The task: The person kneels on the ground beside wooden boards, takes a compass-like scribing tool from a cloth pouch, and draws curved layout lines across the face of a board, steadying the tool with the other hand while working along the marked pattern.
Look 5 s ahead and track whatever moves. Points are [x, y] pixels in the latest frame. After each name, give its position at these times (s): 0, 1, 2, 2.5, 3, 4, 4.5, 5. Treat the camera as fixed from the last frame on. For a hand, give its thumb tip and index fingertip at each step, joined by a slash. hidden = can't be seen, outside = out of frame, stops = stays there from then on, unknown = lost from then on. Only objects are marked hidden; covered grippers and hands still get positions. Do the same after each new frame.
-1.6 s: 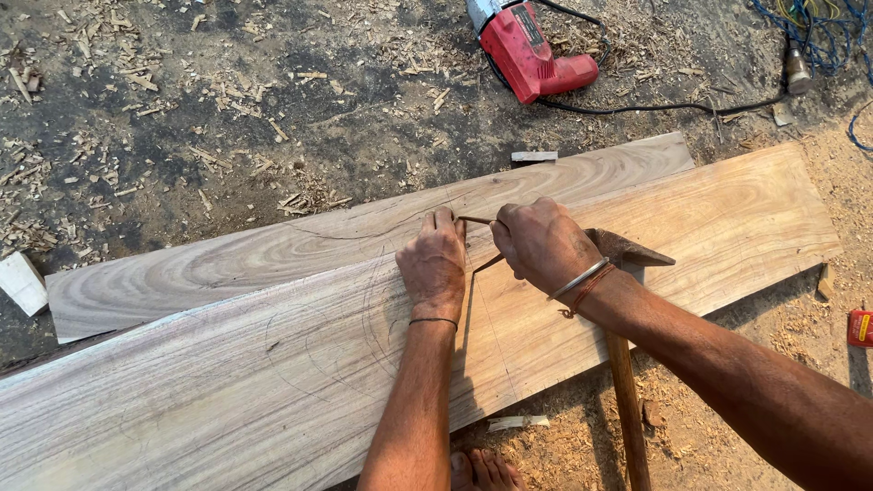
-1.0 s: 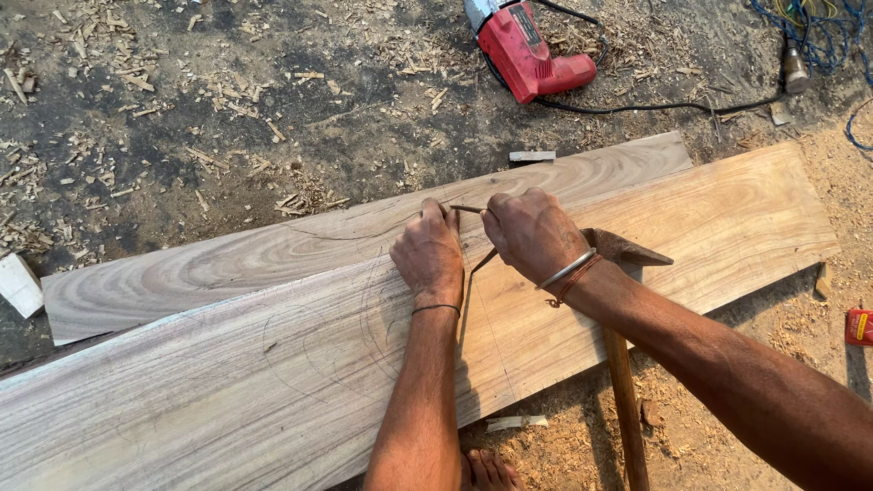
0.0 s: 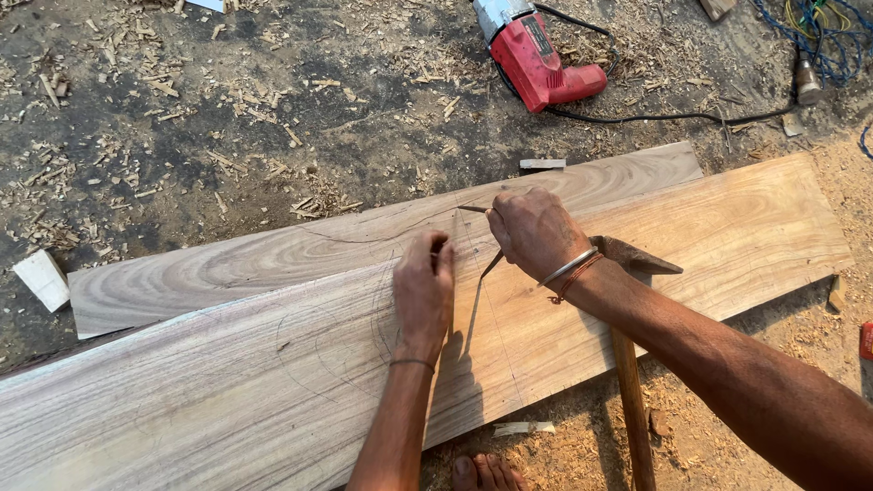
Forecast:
metal scribing compass: [488, 225] [489, 224] [488, 223] [488, 223] [483, 224] [445, 248] [458, 229] [474, 222]
left hand: [447, 235]/[441, 233] [343, 259]/[336, 258] [466, 193]/[457, 192] [468, 201]/[457, 187] [351, 254]/[347, 247] stops
right hand: [487, 208]/[505, 225] [488, 205]/[503, 228] [488, 208]/[506, 221] [486, 204]/[501, 221] [480, 211]/[500, 221] [450, 254]/[466, 249] [457, 230]/[475, 228] [474, 212]/[490, 214]

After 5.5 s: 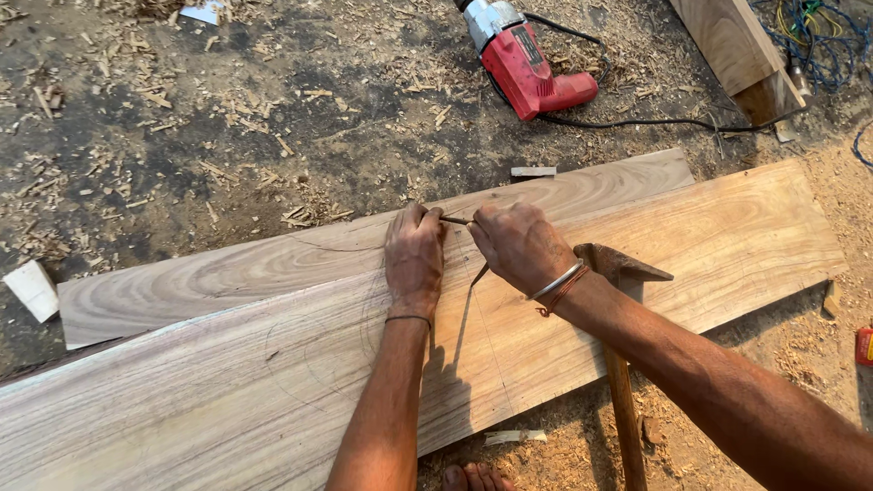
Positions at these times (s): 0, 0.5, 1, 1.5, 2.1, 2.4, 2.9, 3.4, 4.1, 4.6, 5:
left hand: [448, 213]/[440, 202] [457, 210]/[446, 211] [455, 208]/[445, 206] [439, 239]/[428, 212] [427, 280]/[423, 259] [426, 277]/[424, 261] [425, 277]/[424, 262] [441, 238]/[433, 226] [452, 209]/[449, 207] [453, 207]/[449, 207] [439, 226]/[431, 210]
right hand: [471, 228]/[489, 229] [478, 223]/[496, 232] [478, 222]/[496, 229] [477, 215]/[493, 229] [463, 228]/[480, 231] [454, 231]/[474, 237] [453, 231]/[473, 234] [476, 217]/[490, 225] stops

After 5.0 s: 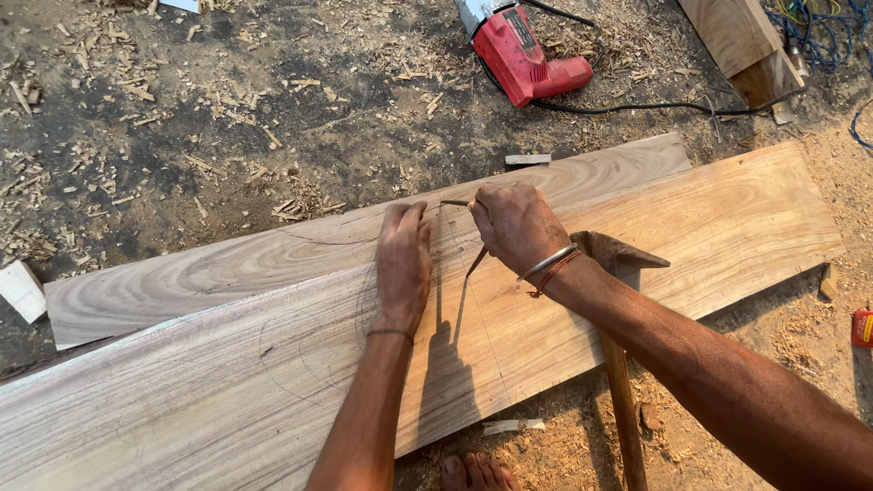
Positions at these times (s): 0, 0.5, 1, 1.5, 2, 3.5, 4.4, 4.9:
metal scribing compass: [471, 215] [460, 219] [452, 220] [443, 224] [428, 240] [417, 265] stops
left hand: [435, 215]/[426, 198] [353, 267]/[347, 255] stops
right hand: [468, 199]/[481, 217] [457, 211]/[474, 216] [448, 215]/[466, 219] [441, 224]/[456, 224] [434, 245]/[450, 241] [426, 272]/[442, 264] stops

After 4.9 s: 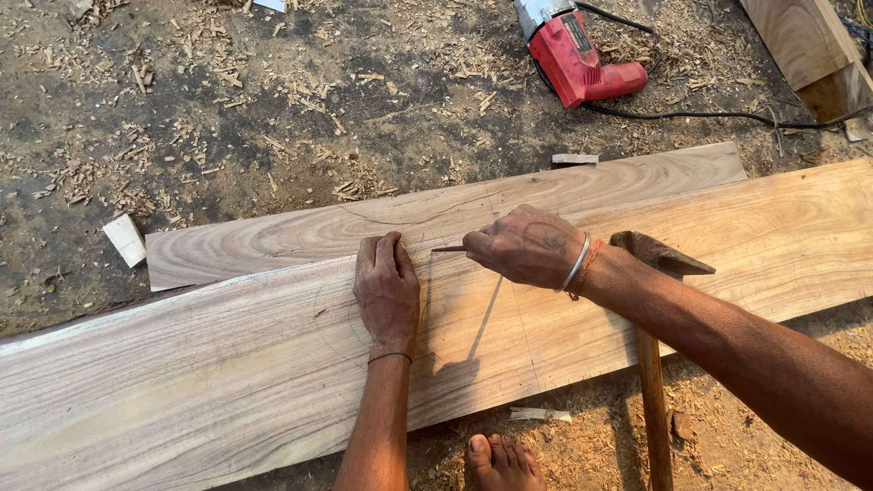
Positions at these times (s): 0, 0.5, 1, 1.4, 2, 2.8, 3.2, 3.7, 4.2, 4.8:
metal scribing compass: [462, 250] [465, 252] [472, 266] [472, 258] [472, 260] [469, 258] [469, 257] [470, 257] [473, 258] [466, 255]
left hand: [399, 243]/[396, 235] [399, 243]/[395, 236] [397, 244]/[395, 235] [423, 258]/[419, 253] [435, 277]/[432, 268] [435, 276]/[430, 271] [434, 275]/[431, 271] [437, 275]/[434, 271] [440, 275]/[435, 271] [434, 273]/[427, 265]
right hand: [468, 257]/[483, 249] [475, 260]/[485, 250] [486, 268]/[486, 257] [491, 264]/[485, 249] [487, 264]/[486, 251] [485, 263]/[484, 252] [486, 263]/[481, 250] [489, 264]/[485, 251] [492, 263]/[485, 250] [481, 260]/[486, 249]

